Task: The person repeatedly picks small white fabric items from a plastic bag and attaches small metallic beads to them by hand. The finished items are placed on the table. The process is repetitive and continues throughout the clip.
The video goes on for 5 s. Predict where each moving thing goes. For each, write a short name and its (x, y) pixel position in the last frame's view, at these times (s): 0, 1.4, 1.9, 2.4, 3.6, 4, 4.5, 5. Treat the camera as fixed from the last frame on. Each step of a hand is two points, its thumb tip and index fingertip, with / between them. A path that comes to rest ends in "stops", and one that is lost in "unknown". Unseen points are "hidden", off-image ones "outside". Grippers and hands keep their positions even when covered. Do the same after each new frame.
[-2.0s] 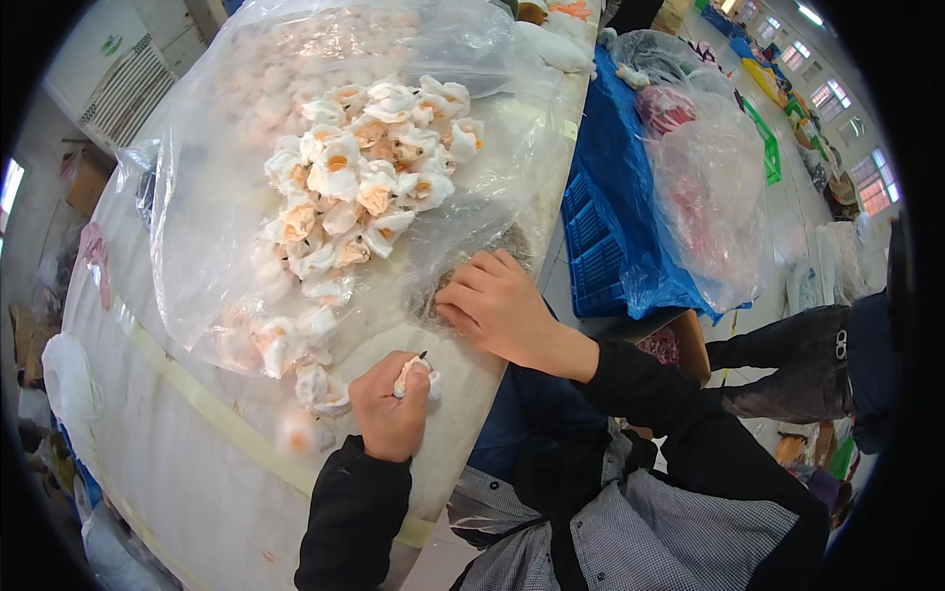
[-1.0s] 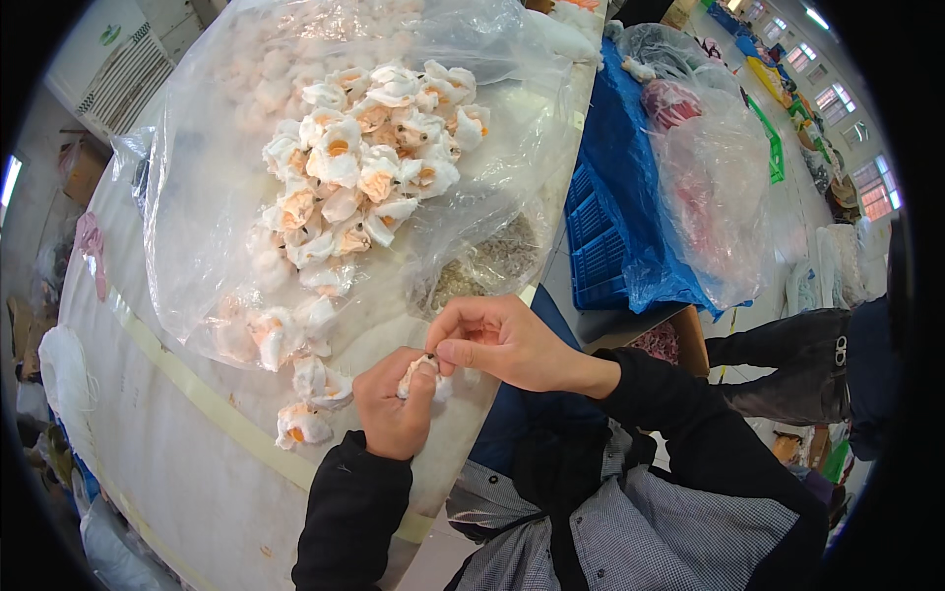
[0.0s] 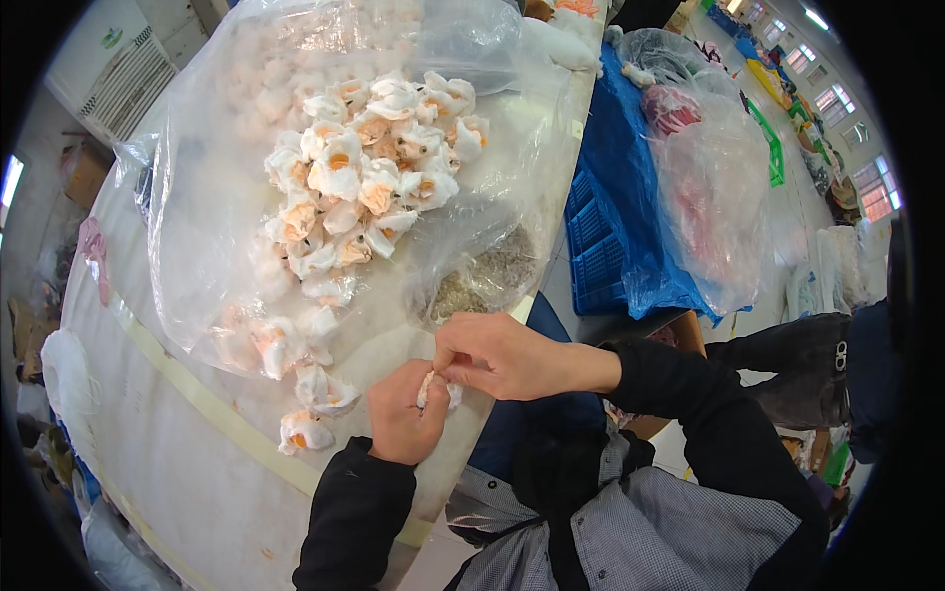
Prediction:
small white and peach fabric piece: hidden (209, 379) (235, 399) (411, 335) (444, 382) (444, 385) (448, 388) (425, 374)
left hand: (440, 379)/(440, 376) (220, 367)/(207, 359) (241, 403)/(237, 401) (417, 344)/(402, 333) (461, 378)/(458, 364) (458, 380)/(454, 367) (463, 383)/(457, 372) (439, 369)/(432, 366)
right hand: (449, 380)/(451, 369) (430, 384)/(458, 389) (432, 386)/(444, 390) (449, 347)/(444, 326) (466, 369)/(466, 355) (463, 367)/(463, 355) (472, 369)/(481, 362) (473, 316)/(475, 307)

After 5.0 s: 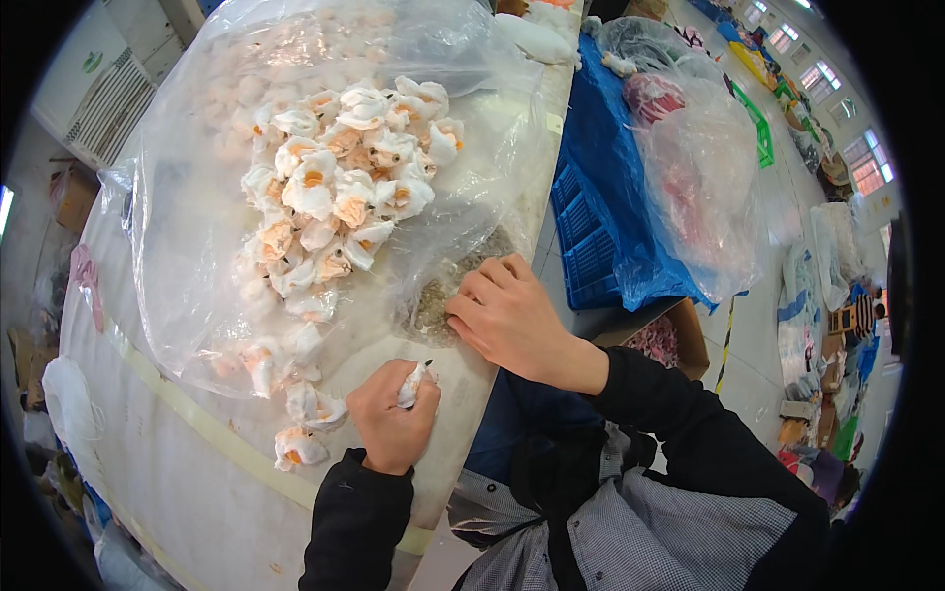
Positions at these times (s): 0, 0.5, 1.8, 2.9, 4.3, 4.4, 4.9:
small white and peach fabric piece: (413, 384) (411, 382) (411, 378) (432, 394) (418, 394) (419, 394) (407, 382)
left hand: (427, 379)/(420, 375) (425, 373)/(419, 376) (423, 367)/(418, 373) (448, 385)/(449, 378) (441, 383)/(427, 384) (439, 383)/(426, 384) (419, 368)/(411, 363)
right hand: (459, 323)/(460, 313) (452, 311)/(449, 291) (426, 326)/(425, 317) (456, 377)/(454, 373) (440, 384)/(446, 376) (443, 382)/(449, 374) (438, 373)/(444, 366)

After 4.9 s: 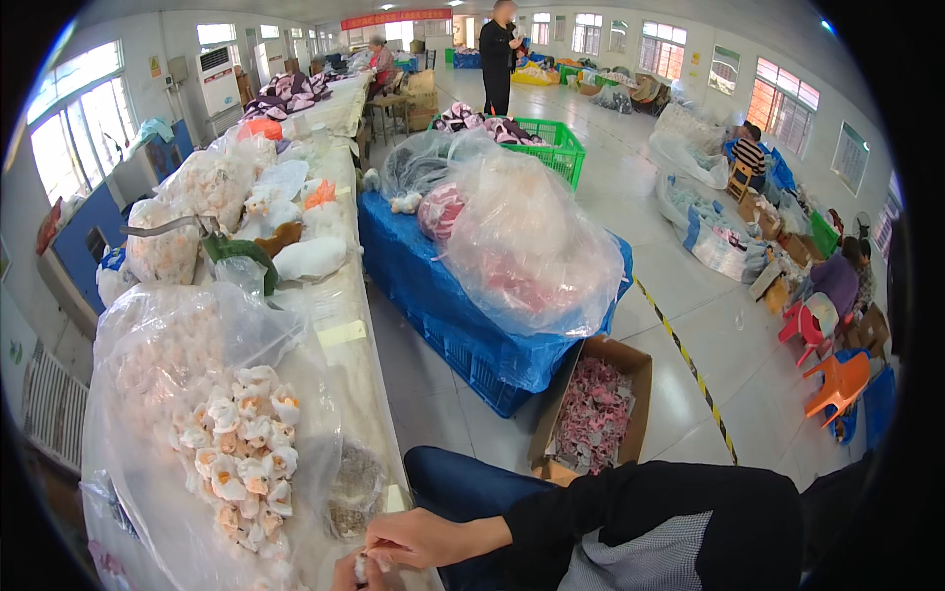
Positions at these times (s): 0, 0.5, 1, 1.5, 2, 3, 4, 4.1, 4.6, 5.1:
small white and peach fabric piece: (365, 567) (350, 555) (349, 560) (352, 561) (352, 561) (347, 563) (397, 574) (394, 571) (380, 569) (380, 569)
left hand: (369, 555)/(365, 553) (350, 555)/(343, 549) (358, 555)/(349, 550) (359, 553)/(351, 550) (352, 552)/(344, 549) (350, 561)/(335, 557) (393, 565)/(395, 565) (387, 565)/(388, 566) (369, 562)/(371, 563) (368, 562)/(372, 564)
right hand: (377, 553)/(378, 547) (376, 546)/(366, 537) (371, 550)/(364, 541) (375, 550)/(372, 543) (376, 563)/(360, 544) (380, 550)/(383, 540) (392, 560)/(394, 554) (382, 549)/(384, 542) (358, 494)/(353, 474) (348, 513)/(339, 497)

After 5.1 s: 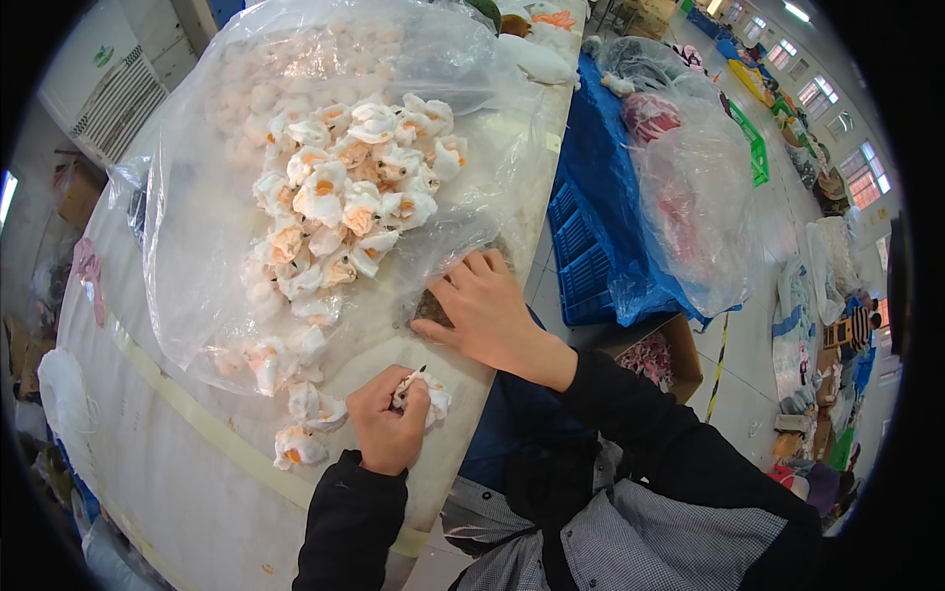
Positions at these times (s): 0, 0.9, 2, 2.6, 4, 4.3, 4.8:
small white and peach fabric piece: (424, 397) (427, 398) (430, 398) (429, 399) (434, 401) (438, 404) (439, 410)
left hand: (417, 382)/(417, 387) (421, 382)/(422, 386) (423, 383)/(423, 387) (423, 383)/(423, 387) (432, 390)/(434, 390) (437, 392)/(438, 388) (436, 399)/(438, 392)
right hand: (428, 314)/(432, 289) (424, 329)/(425, 314) (416, 330)/(414, 317) (415, 328)/(420, 298) (448, 380)/(446, 371) (452, 388)/(459, 377) (450, 395)/(455, 384)

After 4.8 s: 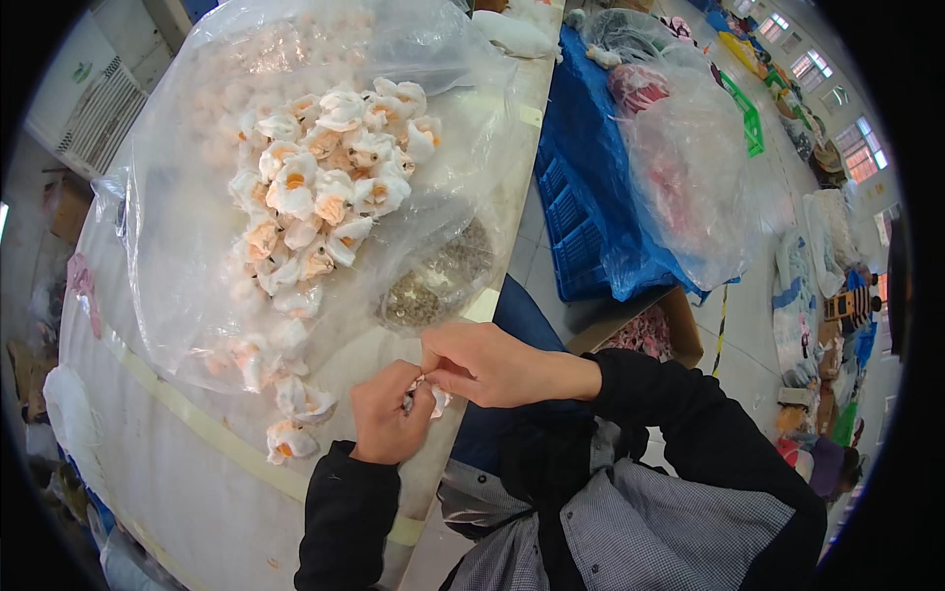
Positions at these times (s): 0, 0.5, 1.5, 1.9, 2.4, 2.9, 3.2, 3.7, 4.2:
small white and peach fabric piece: (427, 396) (422, 378) (378, 438) (380, 437) (234, 201) stops
small white and peach fabric piece: (219, 361) (219, 361) (219, 361) (219, 361) (219, 361) (214, 373) (275, 424) (403, 330) (403, 342)
left hand: (423, 385)/(424, 378) (429, 375)/(423, 374) (376, 429)/(374, 423) (376, 425)/(374, 420) (129, 392)/(116, 372) (226, 385)/(218, 377) (282, 446)/(276, 436) (429, 375)/(414, 350) (413, 361)/(398, 330)
right hand: (435, 381)/(440, 370) (431, 367)/(436, 359) (381, 421)/(385, 413) (385, 421)/(382, 407) (412, 421)/(407, 416) (405, 418)/(404, 420) (417, 425)/(410, 419) (418, 356)/(427, 332) (423, 350)/(423, 335)

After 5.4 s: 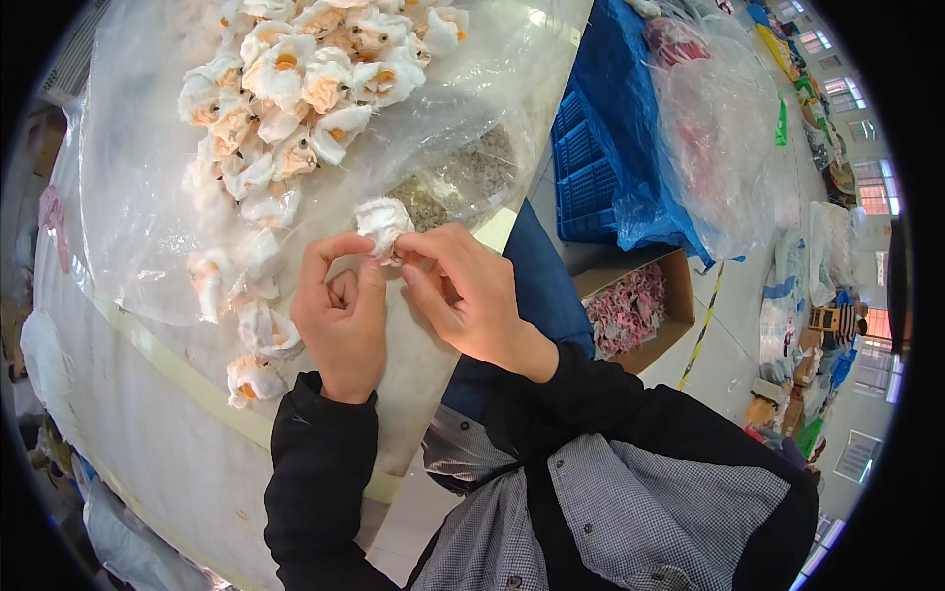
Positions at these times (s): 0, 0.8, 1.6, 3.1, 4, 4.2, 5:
small white and peach fabric piece: (384, 230) (386, 234) (383, 238) (379, 241) (409, 299) (407, 303) (378, 298)
left hand: (373, 267)/(362, 246) (386, 262)/(356, 212) (383, 273)/(363, 226) (398, 282)/(398, 246) (422, 297)/(423, 279) (418, 296)/(422, 282) (389, 280)/(400, 281)
right hand: (411, 269)/(404, 250) (412, 271)/(412, 253) (403, 259)/(411, 243) (409, 268)/(411, 257) (430, 281)/(434, 283) (429, 283)/(433, 285) (404, 215)/(403, 203)

